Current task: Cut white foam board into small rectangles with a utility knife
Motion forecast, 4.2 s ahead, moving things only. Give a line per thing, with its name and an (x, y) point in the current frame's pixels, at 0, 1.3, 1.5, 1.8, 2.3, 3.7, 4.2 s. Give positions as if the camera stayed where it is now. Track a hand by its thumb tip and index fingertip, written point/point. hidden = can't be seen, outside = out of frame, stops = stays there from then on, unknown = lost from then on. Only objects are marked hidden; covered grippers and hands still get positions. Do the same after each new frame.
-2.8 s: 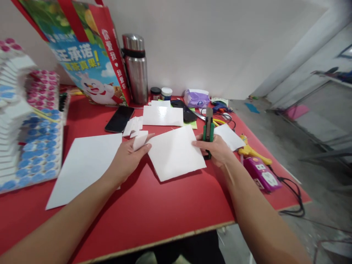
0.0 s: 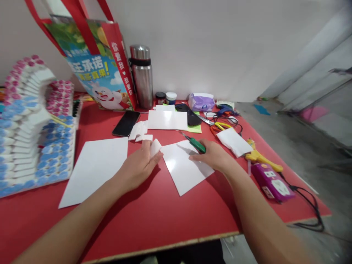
squarish white foam board: (186, 166) (181, 169) (184, 170) (183, 172) stops
green utility knife: (196, 144) (208, 140) (203, 145) (207, 147) stops
small white foam rectangle: (156, 147) (169, 150) (170, 151) (167, 151) (166, 153) (165, 153) (171, 153)
left hand: (161, 153)/(155, 151) (164, 154)/(166, 151) (165, 154)/(167, 152) (159, 156)/(162, 146) (157, 152)/(162, 150) (153, 150)/(161, 149) (167, 158)/(170, 158)
right hand: (190, 155)/(194, 148) (204, 143)/(207, 141) (202, 145)/(206, 145) (179, 152)/(173, 143) (175, 154)/(167, 149) (173, 156)/(167, 150) (176, 153)/(169, 146)

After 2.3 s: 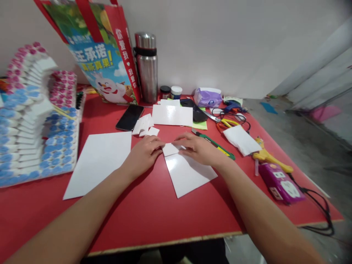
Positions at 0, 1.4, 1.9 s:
left hand: (161, 148)/(167, 147) (158, 146)/(166, 145) (172, 154)/(175, 154)

